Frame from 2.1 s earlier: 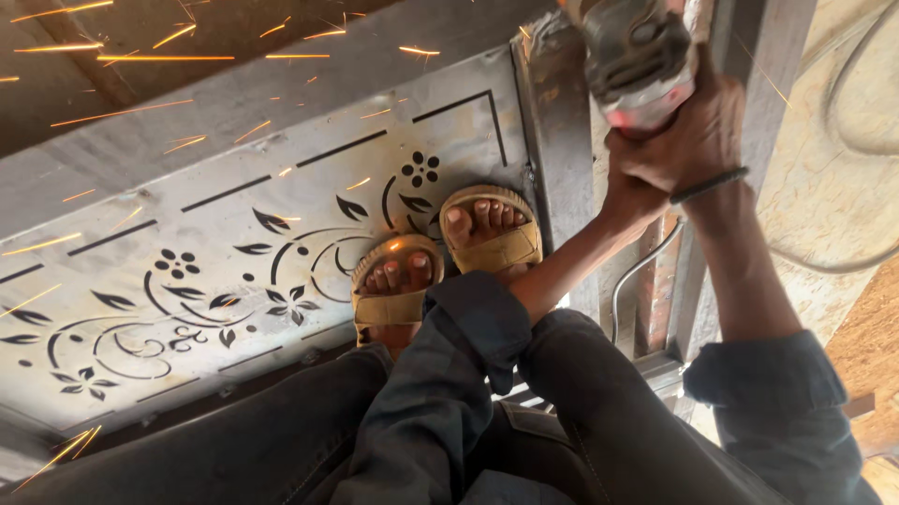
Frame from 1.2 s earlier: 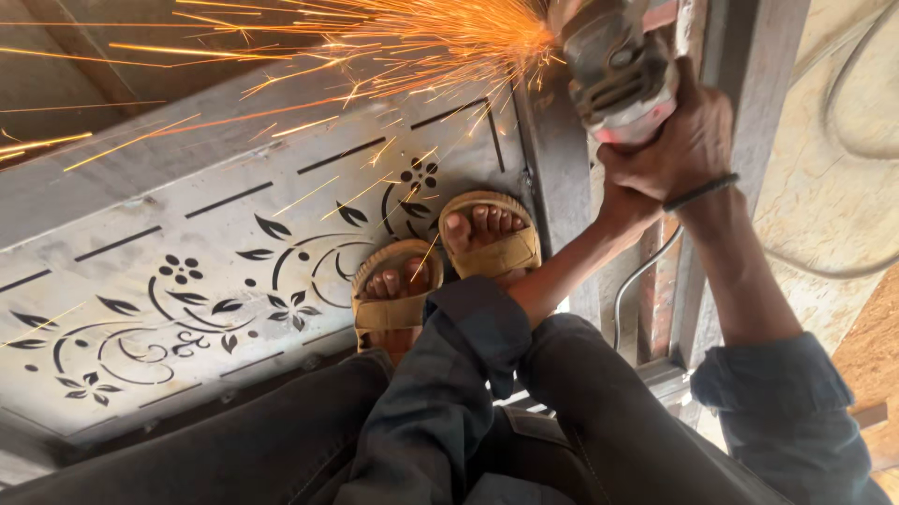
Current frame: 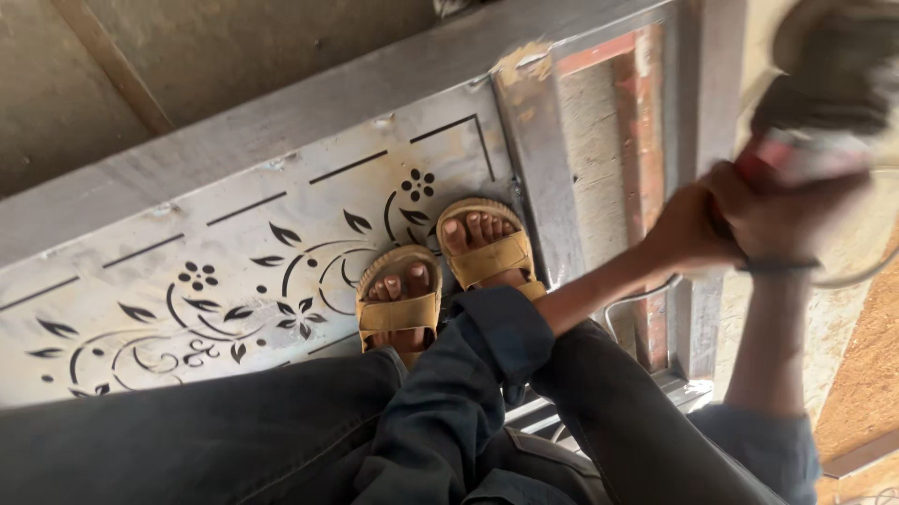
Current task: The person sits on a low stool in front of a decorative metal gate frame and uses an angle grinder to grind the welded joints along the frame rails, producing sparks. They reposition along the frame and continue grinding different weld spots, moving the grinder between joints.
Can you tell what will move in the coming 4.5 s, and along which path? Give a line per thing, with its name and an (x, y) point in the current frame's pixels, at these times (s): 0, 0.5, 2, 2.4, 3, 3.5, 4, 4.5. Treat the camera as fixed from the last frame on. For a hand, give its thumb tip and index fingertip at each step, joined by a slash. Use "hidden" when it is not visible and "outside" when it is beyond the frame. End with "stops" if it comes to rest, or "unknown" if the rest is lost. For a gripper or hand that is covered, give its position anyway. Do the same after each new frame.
red and grey angle grinder: (818, 112) hidden (598, 87) (604, 108) (584, 105) (590, 99) stops
left hand: (753, 256)/(748, 187) outside (648, 167)/(630, 139) (643, 179)/(633, 155) (629, 168)/(625, 148) (625, 163)/(628, 146) (608, 152)/(631, 139) (629, 151)/(638, 133)
right hand: (724, 168)/(835, 148) outside (608, 159)/(652, 103) (611, 176)/(654, 119) (594, 178)/(647, 93) (598, 170)/(645, 102) (599, 166)/(642, 105) (603, 163)/(652, 83)

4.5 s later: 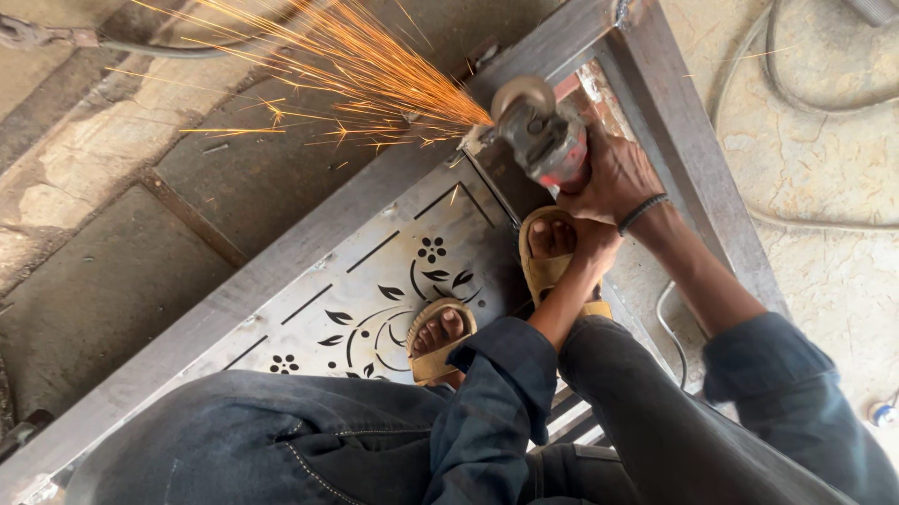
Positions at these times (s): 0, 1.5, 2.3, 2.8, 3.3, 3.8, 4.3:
red and grey angle grinder: (545, 140) outside hidden hidden hidden outside outside
left hand: (599, 171)/(607, 152) (846, 343)/(879, 301) (817, 493)/(876, 468) outside (877, 443)/outside (849, 280)/(862, 223) (865, 228)/(857, 171)
right hand: (566, 194)/(584, 121) outside unknown

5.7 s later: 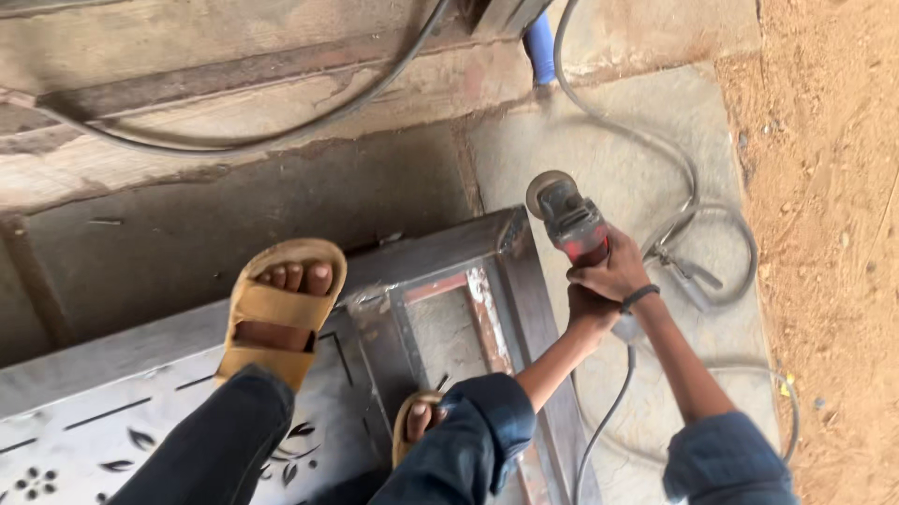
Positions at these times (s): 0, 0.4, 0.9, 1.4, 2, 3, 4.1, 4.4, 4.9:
red and grey angle grinder: (573, 224) (561, 227) (559, 224) (551, 257) (542, 263) (754, 324) (624, 227) (577, 226) (560, 216)
left hand: (610, 270)/(612, 250) (627, 284)/(610, 261) (623, 283)/(599, 261) (620, 298)/(596, 276) (618, 313)/(588, 288) (764, 454)/(746, 386) (650, 261)/(674, 251) (618, 265)/(606, 246) (621, 266)/(585, 244)
right hand: (570, 272)/(578, 231) (561, 268)/(571, 228) (552, 270)/(563, 233) (551, 293)/(560, 249) (551, 308)/(557, 266) (718, 383)/(745, 354) (618, 277)/(623, 242) (590, 266)/(590, 222) (577, 262)/(580, 218)

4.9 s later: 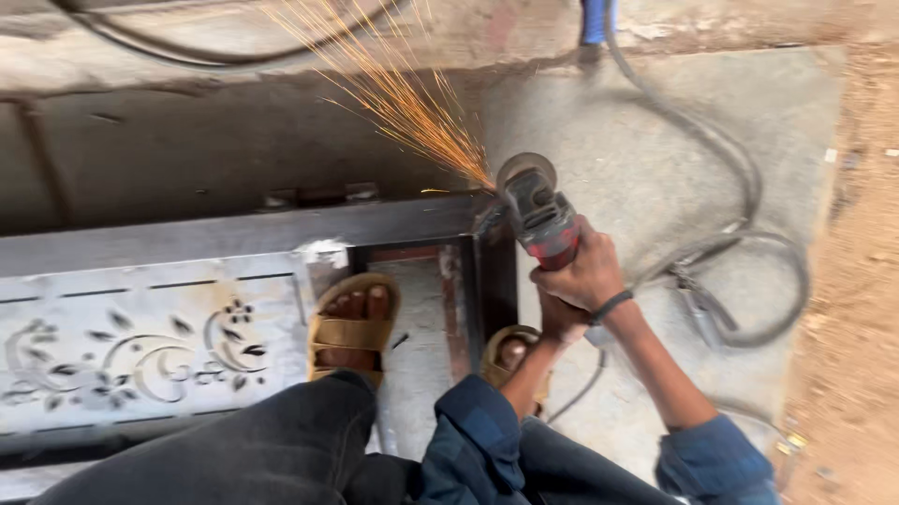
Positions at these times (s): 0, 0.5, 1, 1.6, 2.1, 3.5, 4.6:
red and grey angle grinder: (541, 217) (520, 238) (534, 233) (541, 230) (533, 243) (545, 226) (529, 245)
left hand: (596, 289)/(567, 253) (588, 308)/(561, 264) (598, 321)/(587, 275) (597, 328)/(589, 282) (596, 328)/(587, 282) (600, 327)/(592, 281) (606, 330)/(598, 298)
right hand: (535, 276)/(557, 227) (518, 292)/(543, 250) (521, 289)/(548, 256) (520, 286)/(545, 251) (519, 288)/(539, 251) (518, 282)/(539, 246) (516, 295)/(540, 256)

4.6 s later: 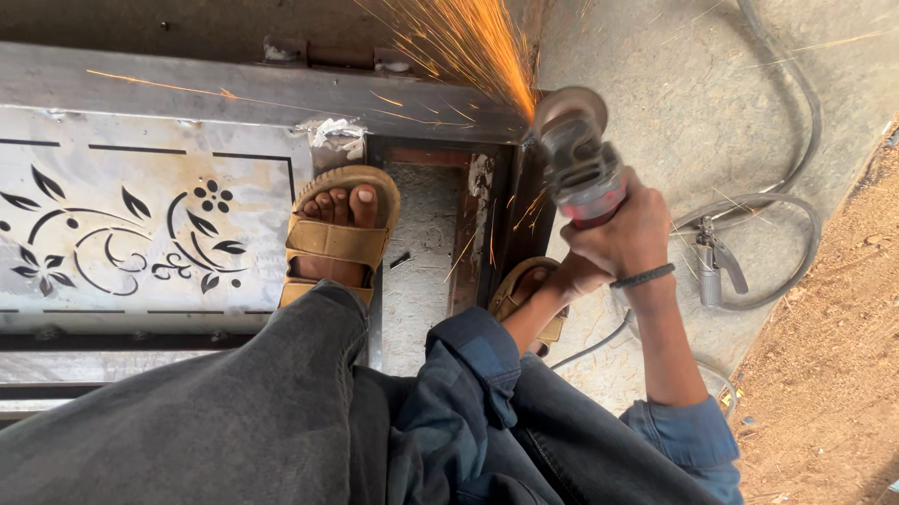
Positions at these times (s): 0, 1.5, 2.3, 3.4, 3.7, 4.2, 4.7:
red and grey angle grinder: (582, 168) (589, 162) (611, 139) (587, 158) (583, 160) (582, 158) (596, 151)
left hand: (639, 276)/(637, 241) (638, 265)/(638, 223) (635, 268)/(636, 227) (636, 267)/(636, 232) (636, 267)/(636, 233) (635, 268)/(635, 237) (636, 265)/(632, 241)

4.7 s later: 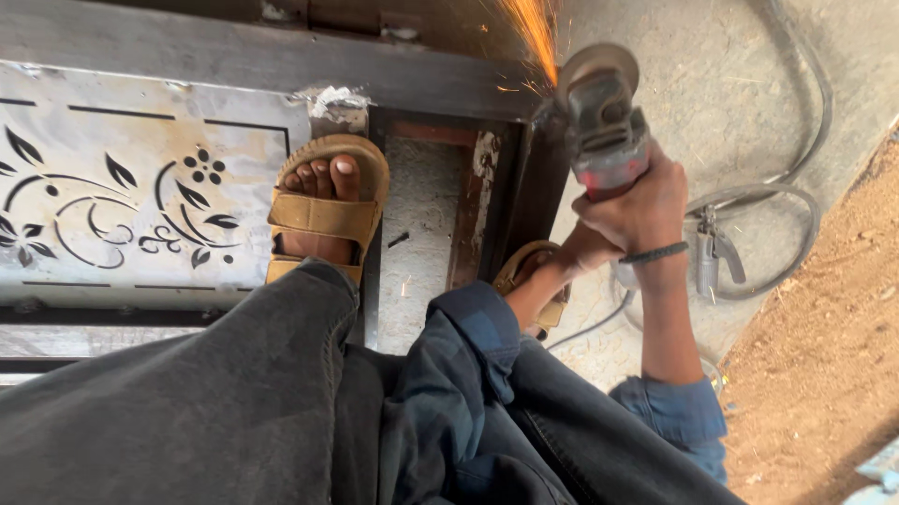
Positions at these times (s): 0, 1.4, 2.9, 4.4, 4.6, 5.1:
red and grey angle grinder: (607, 133) (596, 142) (603, 131) (607, 133) (590, 149) (623, 120)
left hand: (638, 252)/(636, 227) (640, 260)/(644, 233) (637, 255)/(640, 230) (640, 259)/(646, 229) (642, 255)/(647, 217) (637, 252)/(640, 205)

